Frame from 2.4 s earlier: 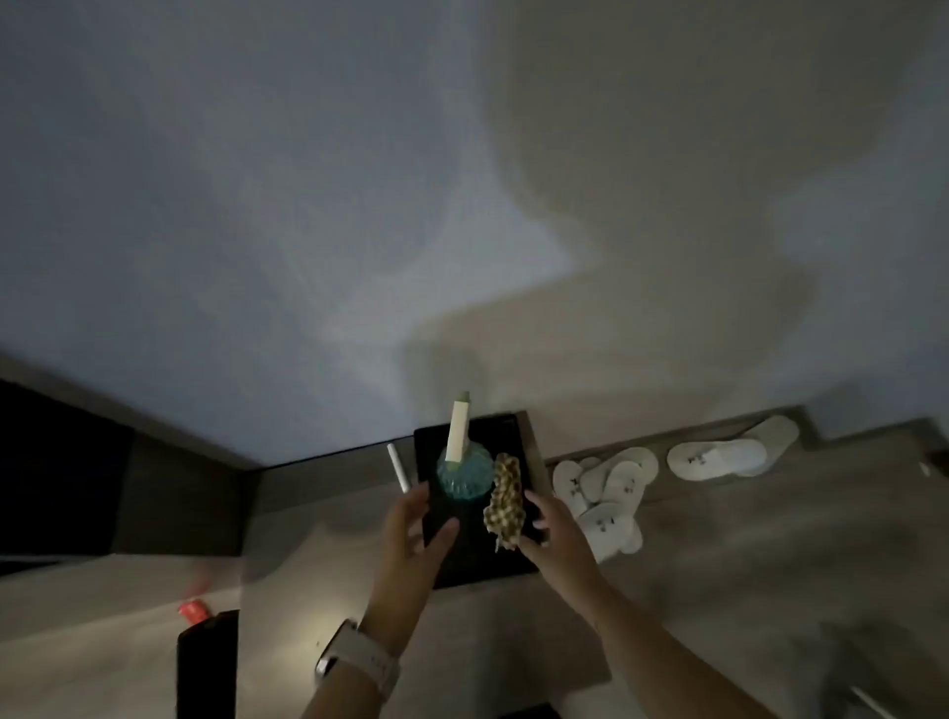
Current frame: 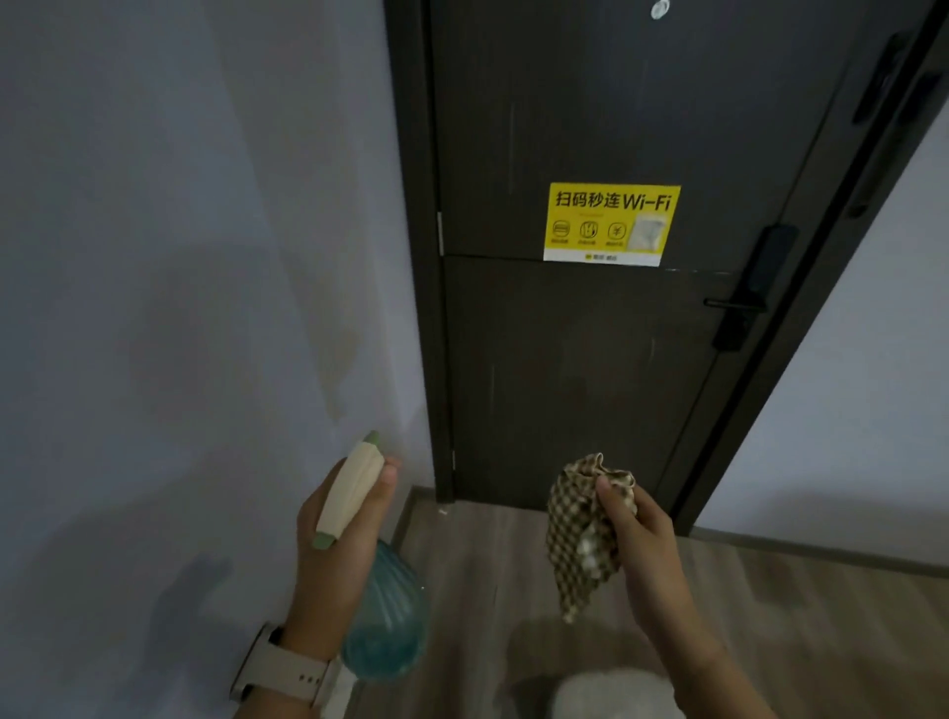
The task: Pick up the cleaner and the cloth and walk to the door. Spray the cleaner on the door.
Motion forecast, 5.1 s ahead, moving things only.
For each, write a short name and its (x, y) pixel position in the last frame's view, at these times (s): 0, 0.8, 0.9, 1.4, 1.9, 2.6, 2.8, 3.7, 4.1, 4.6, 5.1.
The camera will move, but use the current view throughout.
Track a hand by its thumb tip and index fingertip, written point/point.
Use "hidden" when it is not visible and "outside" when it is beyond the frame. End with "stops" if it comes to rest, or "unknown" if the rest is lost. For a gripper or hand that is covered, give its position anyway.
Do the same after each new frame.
blue spray bottle with white nozzle: (380, 578) (445, 113) (454, 64) outside outside (465, 36) (469, 106) (507, 101) outside outside (609, 63)
checkered cloth: (583, 531) (576, 87) (583, 38) outside (570, 4) (575, 36) (572, 65) outside outside outside (693, 23)
left hand: (395, 468)/(403, 463) (469, 33)/(468, 28) outside outside outside outside (488, 29)/(486, 25) (535, 13)/(532, 18) outside outside outside
right hand: (600, 483)/(585, 481) (588, 49)/(585, 47) (588, 6)/outside outside (574, 21)/outside (587, 47)/(571, 6) (583, 81)/(570, 32) (670, 3)/outside outside outside (709, 36)/outside

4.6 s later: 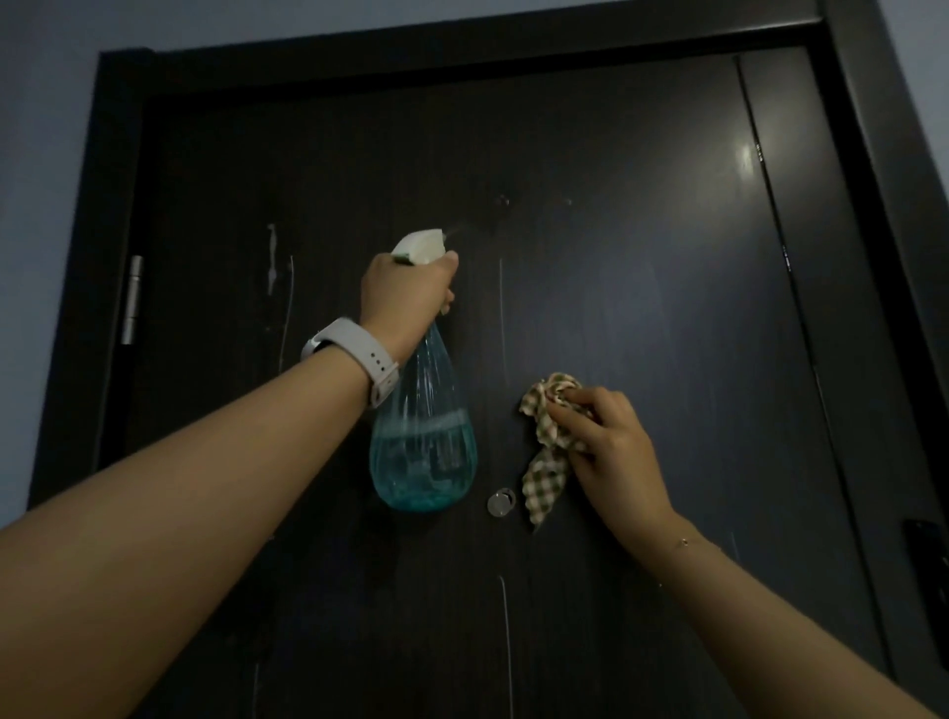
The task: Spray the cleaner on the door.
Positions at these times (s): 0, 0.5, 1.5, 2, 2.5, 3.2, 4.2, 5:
blue spray bottle with white nozzle: (424, 391) (388, 653) outside (653, 407) (638, 360) outside outside outside
checkered cloth: (549, 439) (564, 518) (762, 468) (819, 377) (805, 373) (823, 474) outside outside
left hand: (450, 255)/(441, 260) (451, 472)/(447, 477) (549, 566)/(538, 579) (678, 275)/(671, 267) (668, 242)/(670, 232) (789, 562)/(797, 564) outside outside
right hand: (573, 446)/(552, 404) (599, 533)/(569, 486) (808, 477)/(768, 433) (802, 409)/(808, 366) (809, 413)/(811, 362) (844, 507)/(825, 459) outside outside

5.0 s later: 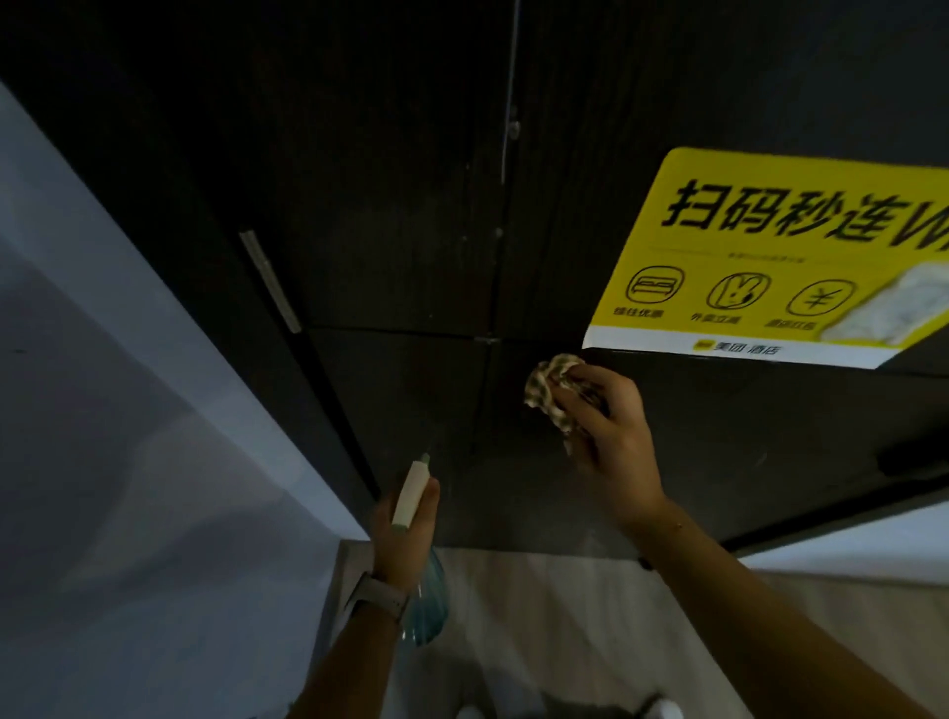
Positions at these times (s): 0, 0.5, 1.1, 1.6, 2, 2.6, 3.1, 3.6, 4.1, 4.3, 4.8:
blue spray bottle with white nozzle: (423, 581) (442, 594) (463, 608) (592, 597) (583, 609) (631, 613) (798, 602) (819, 607) (819, 624) (788, 620) (436, 655)
checkered cloth: (555, 391) (560, 407) (567, 426) (752, 380) (745, 384) (872, 409) outside outside outside outside (532, 549)

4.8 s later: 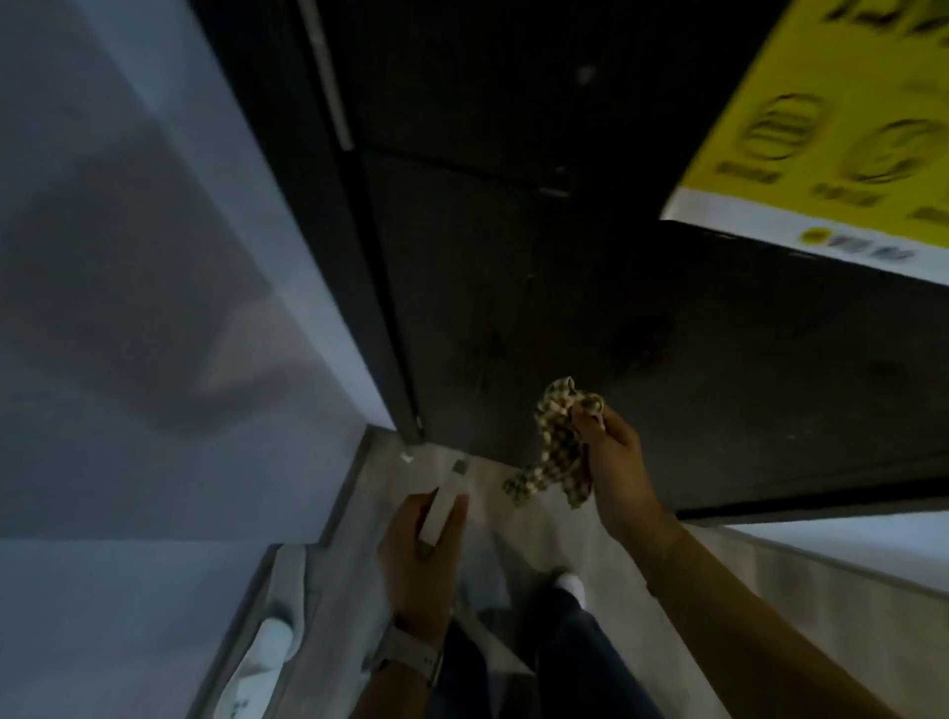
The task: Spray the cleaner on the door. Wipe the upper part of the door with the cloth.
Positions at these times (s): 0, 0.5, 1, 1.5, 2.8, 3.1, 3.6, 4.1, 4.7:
blue spray bottle with white nozzle: (445, 511) (341, 488) (371, 480) (378, 462) hidden hidden hidden hidden hidden
checkered cloth: (559, 440) (420, 458) (417, 489) (424, 489) (568, 434) hidden hidden hidden hidden
left hand: (458, 496)/(456, 512) (335, 486)/(330, 475) (365, 470)/(362, 470) (372, 454)/(368, 453) (246, 266)/(272, 156) unknown
right hand: (577, 409)/(557, 403) (421, 429)/(419, 427) (423, 470)/(419, 474) (430, 471)/(428, 471) (683, 378)/(655, 273) unknown

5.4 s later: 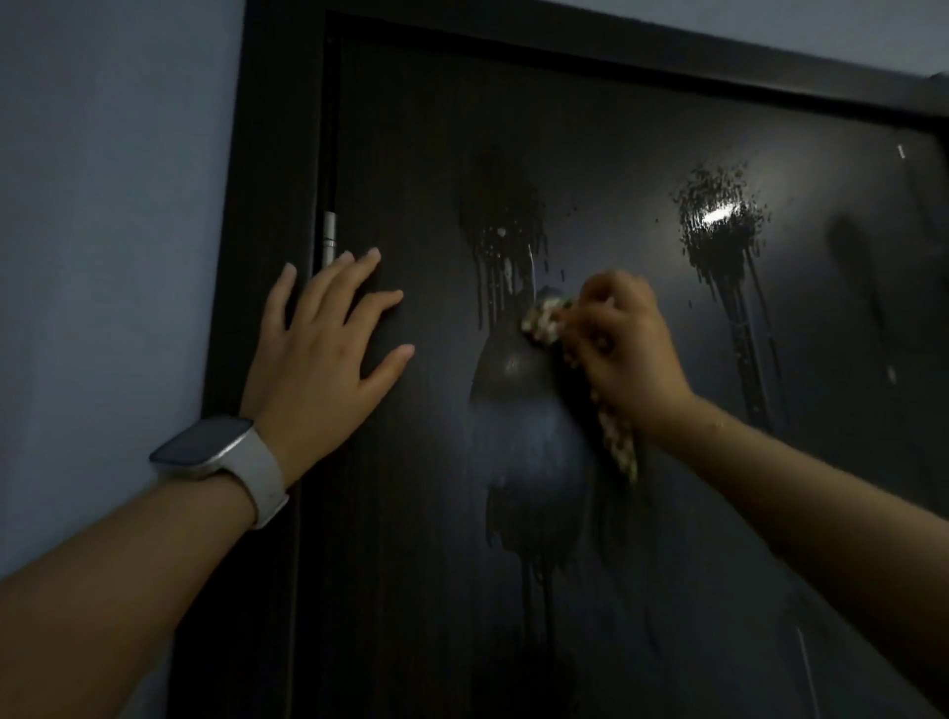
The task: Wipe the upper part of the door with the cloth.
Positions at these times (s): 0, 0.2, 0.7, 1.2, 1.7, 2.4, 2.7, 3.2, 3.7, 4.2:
checkered cloth: (560, 335) (505, 305) (481, 294) (431, 295) (390, 238) (474, 135) (484, 92) (581, 92) (350, 59) (365, 174)
left hand: (409, 345)/(389, 294) (395, 285)/(371, 229) (393, 279)/(356, 220) (392, 274)/(358, 221) (350, 247)/(337, 182) (321, 164)/(309, 92) (321, 169)/(311, 104) (321, 166)/(287, 96) (307, 145)/(285, 96) (304, 163)/(288, 119)
right hand: (566, 327)/(571, 334) (521, 312)/(520, 318) (499, 296)/(496, 308) (444, 295)/(441, 306) (407, 246)/(401, 240) (487, 129)/(484, 121) (500, 90)/(500, 66) (593, 91)/(597, 73) (360, 47)/(347, 29) (379, 172)/(376, 172)

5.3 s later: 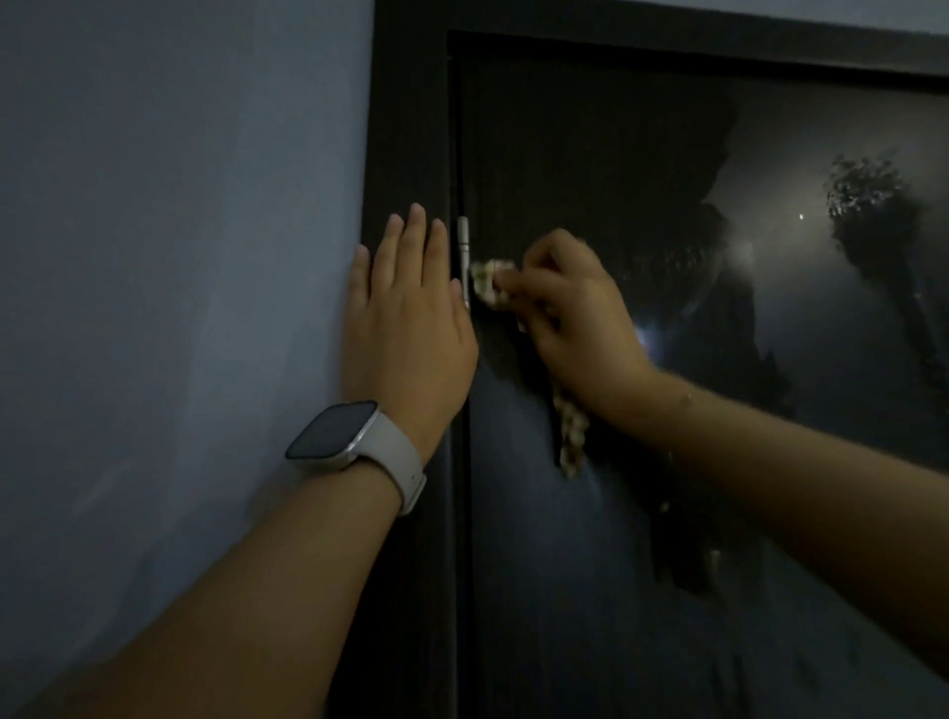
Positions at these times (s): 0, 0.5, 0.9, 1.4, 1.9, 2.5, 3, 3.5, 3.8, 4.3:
checkered cloth: (507, 301) (568, 366) (620, 615) (713, 565) (788, 454) (760, 602) outside outside outside outside
left hand: (451, 279)/(431, 215) (479, 370)/(433, 296) (532, 437)/(512, 357) (546, 449)/(520, 377) (616, 487)/(574, 401) (609, 552)/(575, 461) outside outside outside outside
right hand: (507, 288)/(499, 286) (587, 363)/(568, 360) (657, 610)/(603, 580) (761, 565)/(707, 543) (829, 468)/(789, 447) (758, 577)/(747, 547) outside outside outside outside

